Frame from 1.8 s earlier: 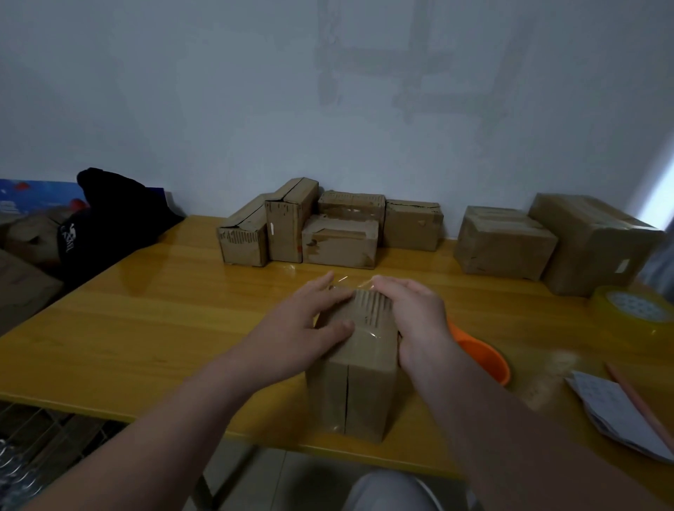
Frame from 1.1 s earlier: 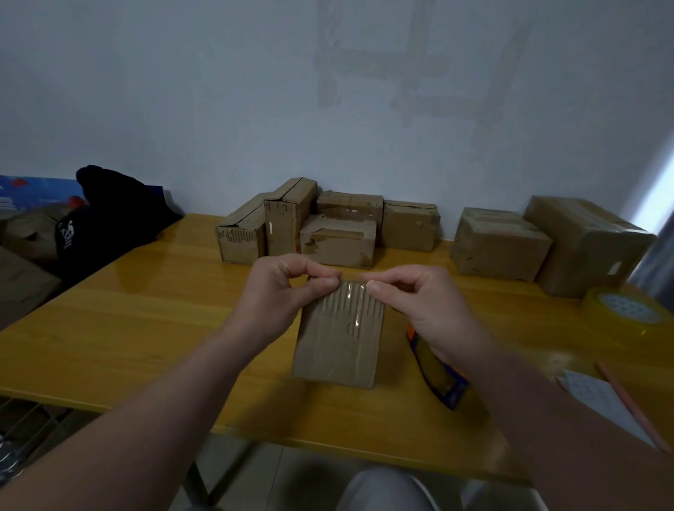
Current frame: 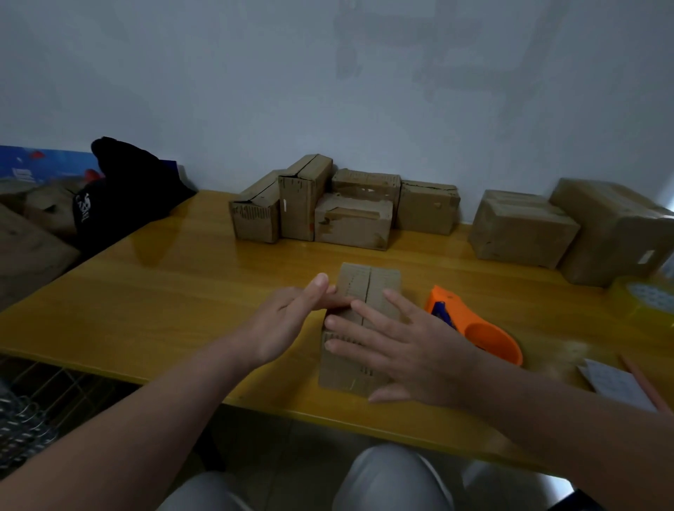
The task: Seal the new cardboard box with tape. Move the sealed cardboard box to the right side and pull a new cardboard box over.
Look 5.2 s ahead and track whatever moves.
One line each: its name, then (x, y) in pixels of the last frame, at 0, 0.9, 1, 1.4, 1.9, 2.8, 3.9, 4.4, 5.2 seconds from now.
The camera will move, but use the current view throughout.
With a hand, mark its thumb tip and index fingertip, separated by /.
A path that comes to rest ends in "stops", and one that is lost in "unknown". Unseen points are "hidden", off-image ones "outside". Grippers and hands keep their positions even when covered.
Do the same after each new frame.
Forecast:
small taped cardboard box: (360, 325) (360, 323) (361, 324) (361, 325) (361, 330) (361, 330) (476, 236) (538, 256) (537, 252)
left hand: (324, 274)/(359, 296) (324, 274)/(358, 298) (327, 269)/(359, 299) (326, 275)/(359, 301) (332, 286)/(360, 299) (353, 320)/(344, 275) (435, 233)/(439, 170) (418, 237)/(420, 207) (368, 238)/(371, 211)
right hand: (370, 394)/(333, 330) (356, 392)/(322, 321) (359, 392)/(323, 322) (375, 396)/(339, 323) (387, 406)/(355, 331) (401, 347)/(389, 300) (485, 244)/(477, 190) (499, 253)/(489, 239) (446, 225)/(438, 214)

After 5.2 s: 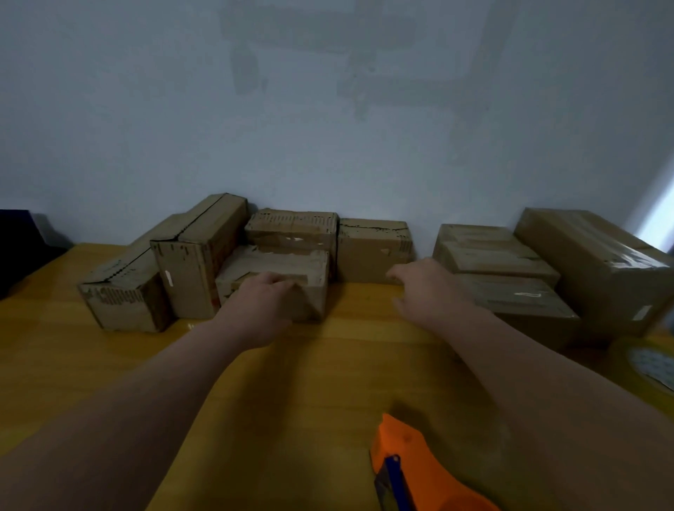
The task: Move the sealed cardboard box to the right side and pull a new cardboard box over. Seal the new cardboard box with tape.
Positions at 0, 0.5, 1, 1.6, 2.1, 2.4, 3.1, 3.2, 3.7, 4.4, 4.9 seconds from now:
small cardboard box with torn corrugated end: (374, 250) (369, 249) (377, 255) (314, 349) outside outside outside outside outside stops
orange and blue tape dispenser: (416, 474) (416, 474) (416, 474) (416, 474) (411, 507) outside outside outside outside outside outside
left hand: (291, 317)/(295, 274) (279, 290)/(292, 273) (282, 299)/(292, 269) (320, 410)/(293, 261) outside/(216, 436) outside/(229, 483) outside/(266, 500) outside (113, 508)/outside (114, 498)/outside outside
right hand: (396, 293)/(384, 274) (364, 263)/(360, 220) (364, 273)/(361, 214) (304, 407)/(302, 267) outside/(414, 463) (424, 492)/(433, 462) outside/(309, 420) outside/(275, 438) outside/(256, 470) outside/(256, 486) outside/(263, 491)

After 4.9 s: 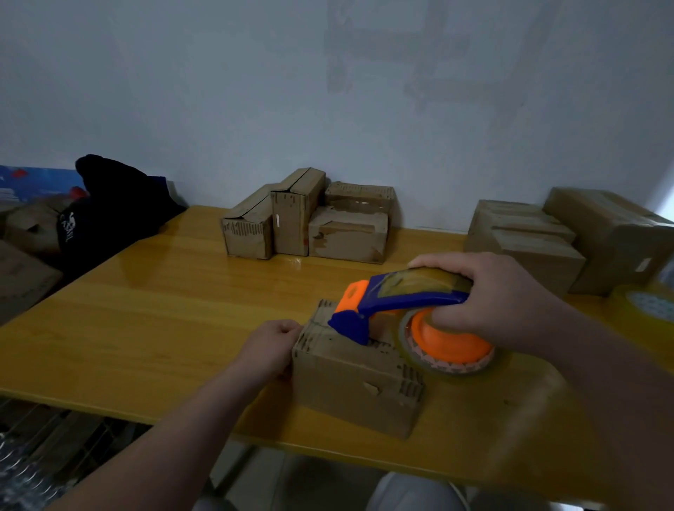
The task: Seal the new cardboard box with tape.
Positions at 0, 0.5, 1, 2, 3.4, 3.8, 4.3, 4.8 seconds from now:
small cardboard box with torn corrugated end: (356, 371) (360, 375) (367, 381) (375, 370) (370, 351) (365, 349) (358, 346) (350, 346)
orange and blue tape dispenser: (423, 316) (422, 315) (417, 317) (466, 348) (482, 374) (445, 362) (454, 370) (477, 378)
left hand: (307, 324)/(310, 350) (340, 341)/(315, 302) (376, 363)/(372, 294) (360, 355)/(346, 285) (401, 367)/(389, 299) (394, 361)/(395, 300) (391, 361)/(394, 300) (371, 361)/(396, 303)
right hand: (418, 313)/(395, 261) (418, 314)/(398, 260) (424, 316)/(403, 259) (495, 367)/(481, 303) (526, 416)/(515, 334) (470, 373)/(444, 312) (482, 371)/(465, 359) (481, 375)/(476, 358)

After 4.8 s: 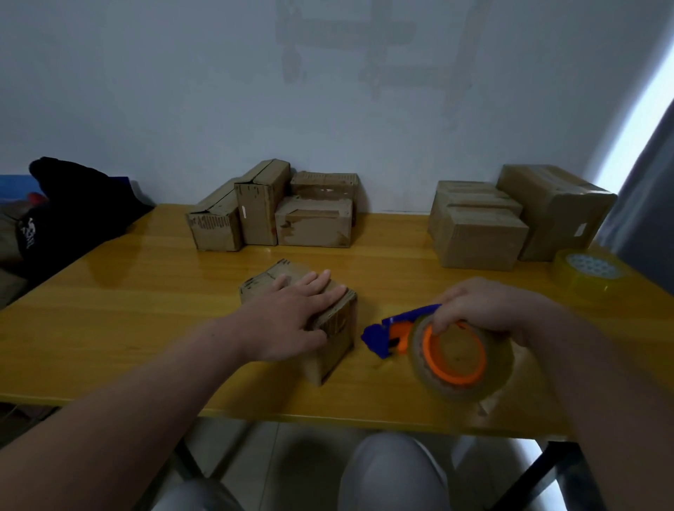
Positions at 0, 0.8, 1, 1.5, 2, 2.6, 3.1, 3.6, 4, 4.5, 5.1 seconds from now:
orange and blue tape dispenser: (442, 346) (404, 312) (405, 312) (374, 299) (396, 290) (379, 274) (399, 313) (413, 321) (404, 337) (404, 341) (382, 345)
left hand: (330, 330)/(351, 277) (332, 320)/(332, 264) (321, 332)/(338, 272) (323, 285)/(304, 251) (333, 298)/(328, 262) (315, 258)/(318, 263) (255, 280)/(251, 289) (254, 294)/(252, 311) (263, 308)/(262, 326) (253, 314)/(261, 323) (287, 343)/(282, 273)
right hand: (426, 332)/(425, 320) (390, 312)/(423, 285) (396, 317)/(429, 294) (363, 304)/(395, 276) (390, 296)/(416, 266) (377, 303)/(387, 239) (404, 336)/(381, 269) (425, 340)/(390, 281) (416, 361)/(387, 301) (411, 364)/(392, 301) (389, 367)/(373, 306)

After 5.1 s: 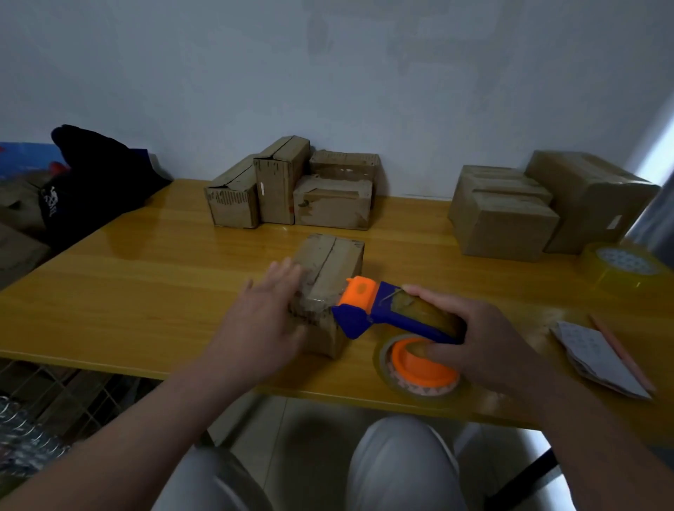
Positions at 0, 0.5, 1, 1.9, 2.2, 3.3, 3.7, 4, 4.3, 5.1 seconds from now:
small cardboard box with torn corrugated end: (324, 292) (320, 288) (328, 292) (322, 293) (322, 290) (318, 265) (313, 286) (312, 287) (313, 289) (321, 294)
orange and blue tape dispenser: (406, 328) (402, 328) (454, 346) (432, 368) (422, 287) (458, 307) stops
left hand: (306, 321)/(304, 250) (323, 301)/(346, 258) (318, 299)/(341, 260) (319, 297)/(342, 253) (324, 291)/(349, 256) (303, 238)/(290, 205) (304, 256)/(279, 233) (306, 264)/(290, 236) (309, 270)/(294, 238) (316, 281)/(297, 228)
right hand: (410, 351)/(398, 287) (408, 351)/(389, 286) (457, 372)/(436, 300) (411, 355)/(392, 321) (424, 299)/(430, 249) (349, 267)/(376, 226) (370, 268)/(388, 230) (350, 265)/(347, 248) (338, 260)/(343, 247) (365, 236)/(385, 279)

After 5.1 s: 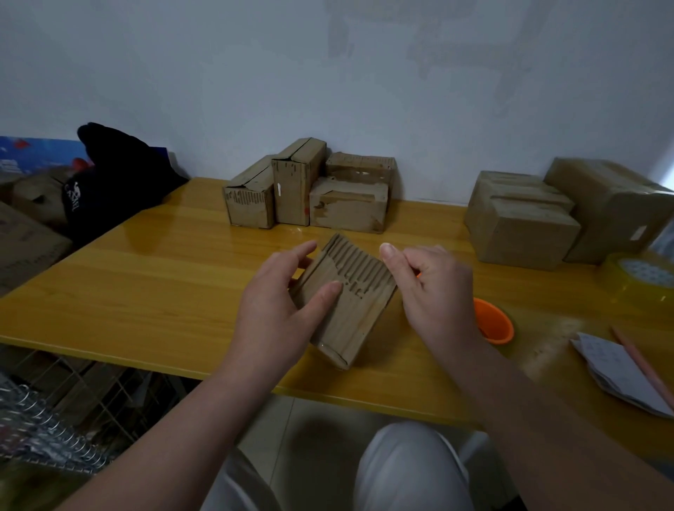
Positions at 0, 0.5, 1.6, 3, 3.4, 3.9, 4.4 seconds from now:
small cardboard box with torn corrugated end: (345, 298) (359, 305) (347, 307) (346, 307) (346, 308) stops
left hand: (339, 285)/(320, 231) (343, 296)/(345, 237) (321, 333)/(325, 295) (314, 370)/(327, 285) (317, 374)/(328, 290) (329, 367)/(330, 290) (333, 352)/(332, 289)
right hand: (388, 241)/(407, 285) (374, 237)/(349, 244) (326, 341)/(315, 303) (356, 389)/(319, 318) (345, 376)/(316, 304) (370, 396)/(342, 322) (374, 383)/(370, 308)

